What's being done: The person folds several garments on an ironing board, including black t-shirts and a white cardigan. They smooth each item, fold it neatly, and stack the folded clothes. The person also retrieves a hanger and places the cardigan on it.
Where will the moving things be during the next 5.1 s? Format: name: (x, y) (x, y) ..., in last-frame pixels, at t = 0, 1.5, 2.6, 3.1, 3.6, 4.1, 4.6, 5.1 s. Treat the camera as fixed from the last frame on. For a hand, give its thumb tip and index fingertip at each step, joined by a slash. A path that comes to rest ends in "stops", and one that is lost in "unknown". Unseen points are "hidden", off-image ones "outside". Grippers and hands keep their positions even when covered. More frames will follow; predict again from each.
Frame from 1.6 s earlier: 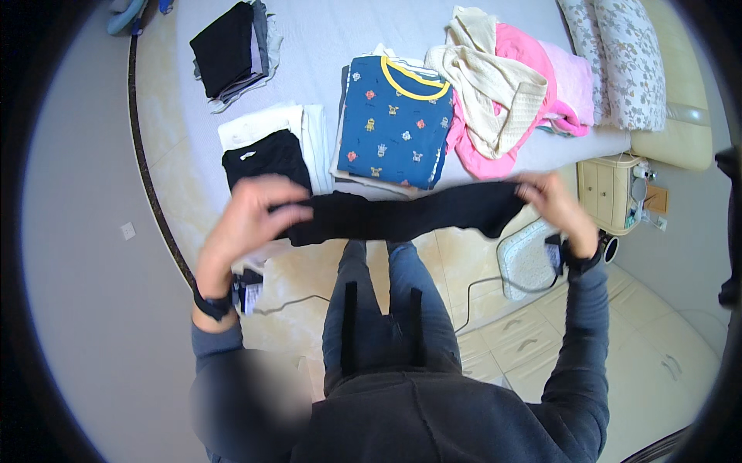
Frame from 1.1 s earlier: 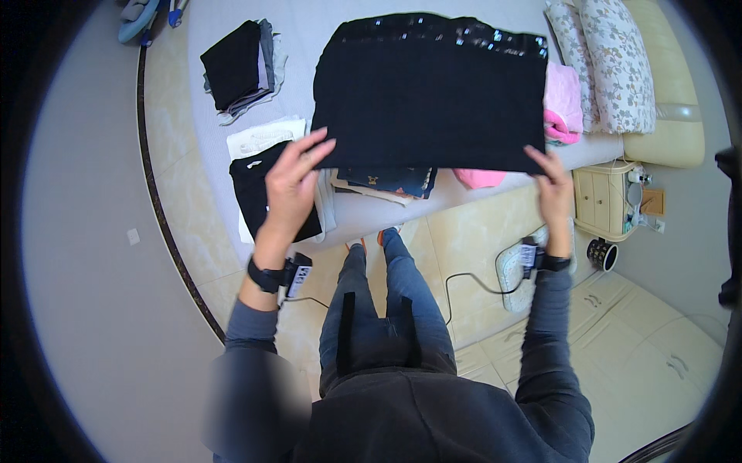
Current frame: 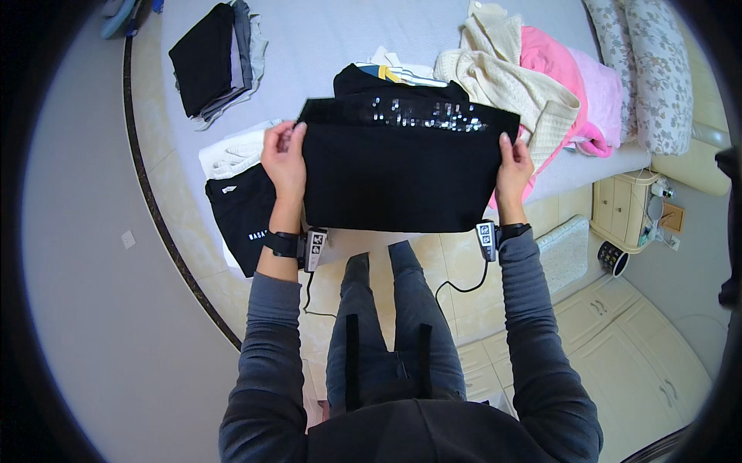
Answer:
black sequined top: (401, 160) (400, 150) (450, 155) (386, 196) (263, 212) (254, 213) (262, 215) (262, 215)
cream knit cardigan: (508, 76) (508, 76) (508, 76) (508, 76) (508, 76) (508, 76) (508, 76) (507, 98)
left hand: (302, 123)/(295, 121) (316, 188)/(319, 200) (419, 183)/(398, 174) (340, 202)/(343, 146) (249, 257)/(235, 234) (284, 225)/(269, 209) (372, 181)/(350, 170) (361, 194)/(357, 178)
right hand: (503, 135)/(500, 135) (469, 199)/(466, 191) (463, 217)/(463, 186) (449, 204)/(437, 154) (307, 256)/(312, 224) (422, 251)/(428, 237) (413, 233)/(436, 201) (555, 105)/(577, 103)

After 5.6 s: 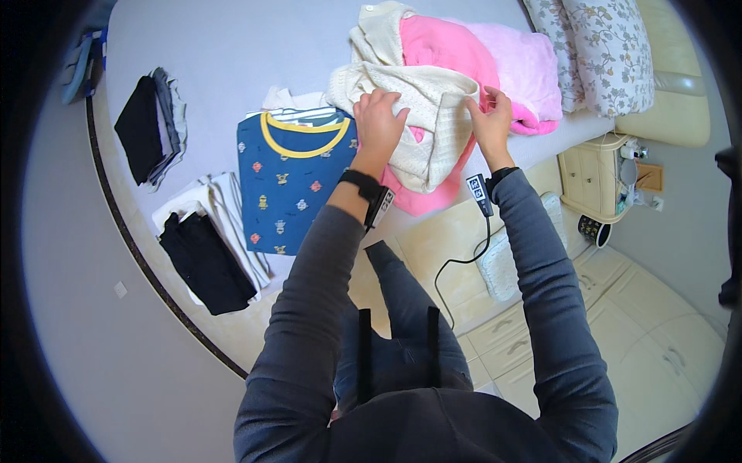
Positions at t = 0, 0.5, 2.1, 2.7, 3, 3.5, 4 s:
cream knit cardigan: (415, 110) (403, 113) (539, 169) (635, 455) (680, 360) outside (403, 357)
left hand: (405, 107)/(399, 100) (254, 319)/(251, 316) (465, 156)/(459, 94) unknown
right hand: (468, 99)/(487, 89) (453, 87)/(466, 82) (663, 207)/(634, 169) unknown

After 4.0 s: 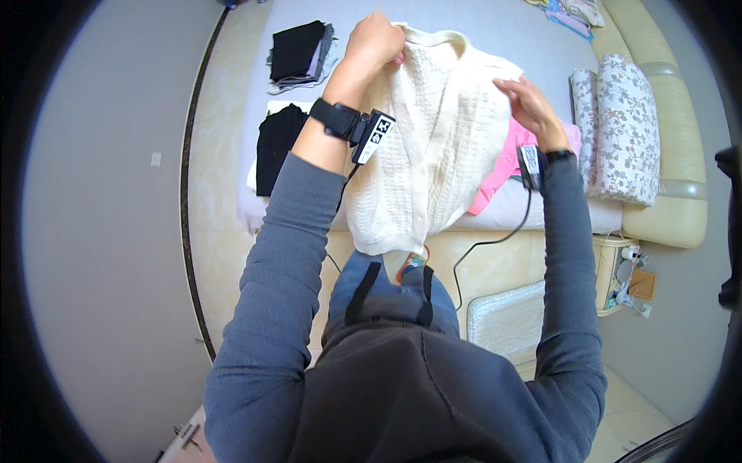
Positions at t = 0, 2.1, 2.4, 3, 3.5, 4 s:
cream knit cardigan: (427, 137) (384, 246) (389, 248) outside hidden hidden
left hand: (397, 31)/(394, 38) (286, 291)/(291, 267) (322, 231)/(304, 194) unknown
right hand: (503, 81)/(497, 76) (485, 260)/(478, 268) (551, 219)/(542, 222) (616, 137)/(611, 102) outside unknown

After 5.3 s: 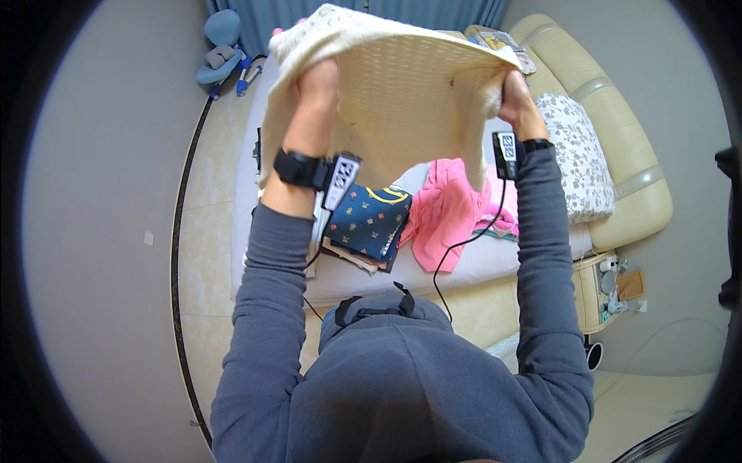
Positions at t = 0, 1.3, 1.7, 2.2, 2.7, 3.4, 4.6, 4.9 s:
cream knit cardigan: (394, 93) (419, 182) (383, 201) (363, 212) (361, 214) (351, 204) stops
left hand: (331, 34)/(307, 20) (350, 155)/(376, 154) (338, 115)/(346, 119) (338, 245)/(331, 231) (332, 238)/(329, 220) (326, 237)/(325, 222) (325, 218)/(327, 218) (325, 210)/(320, 210)
right hand: (498, 57)/(474, 56) (562, 240)/(526, 169) (444, 131)/(443, 130) (401, 253)/(413, 244) (408, 244)/(410, 242) (402, 203)/(404, 204) (348, 215)/(350, 216) (353, 206)/(355, 207)

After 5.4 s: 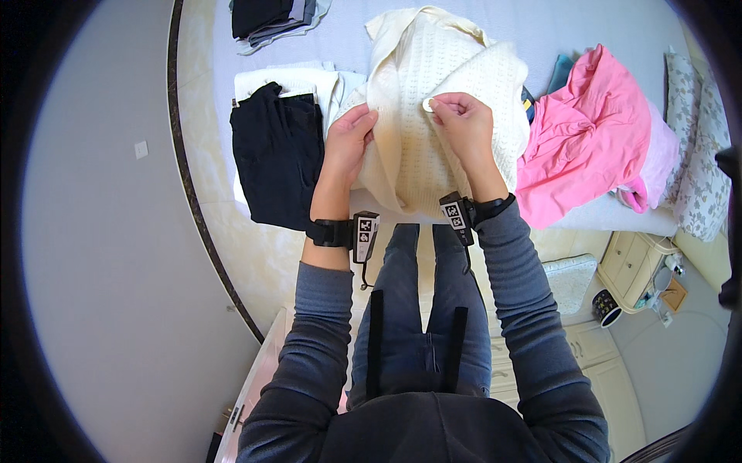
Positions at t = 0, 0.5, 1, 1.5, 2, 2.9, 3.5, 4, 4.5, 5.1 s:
left hand: (375, 110)/(382, 105) (409, 116)/(407, 110) (417, 115)/(416, 110) (422, 115)/(419, 114) (423, 122)/(419, 117) (394, 115)/(391, 113) (366, 170)/(363, 164) (389, 184)/(389, 173) (376, 174)/(377, 164) (376, 37)/(368, 31)
right hand: (428, 103)/(431, 102) (423, 105)/(426, 105) (427, 112)/(428, 109) (434, 114)/(433, 105) (434, 117)/(432, 122) (467, 121)/(467, 120) (500, 177)/(502, 163) (458, 190)/(468, 178) (529, 160)/(532, 153) (541, 293)/(543, 289)

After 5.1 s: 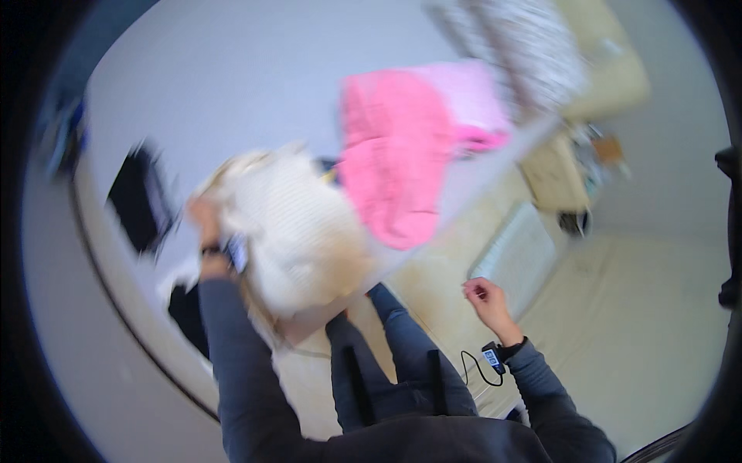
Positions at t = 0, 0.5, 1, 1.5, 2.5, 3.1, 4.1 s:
cream knit cardigan: (290, 231) (439, 315) (586, 377) (623, 400) (630, 436) outside (624, 458)
left hand: (222, 203)/(214, 202) (535, 307)/(540, 283) (620, 367)/(629, 363) (675, 373)/(675, 365) (634, 458)/(637, 462) outside outside
right hand: (467, 291)/(466, 286) (501, 356)/(552, 300) (592, 392)/(601, 387) (622, 434)/(621, 435) unknown

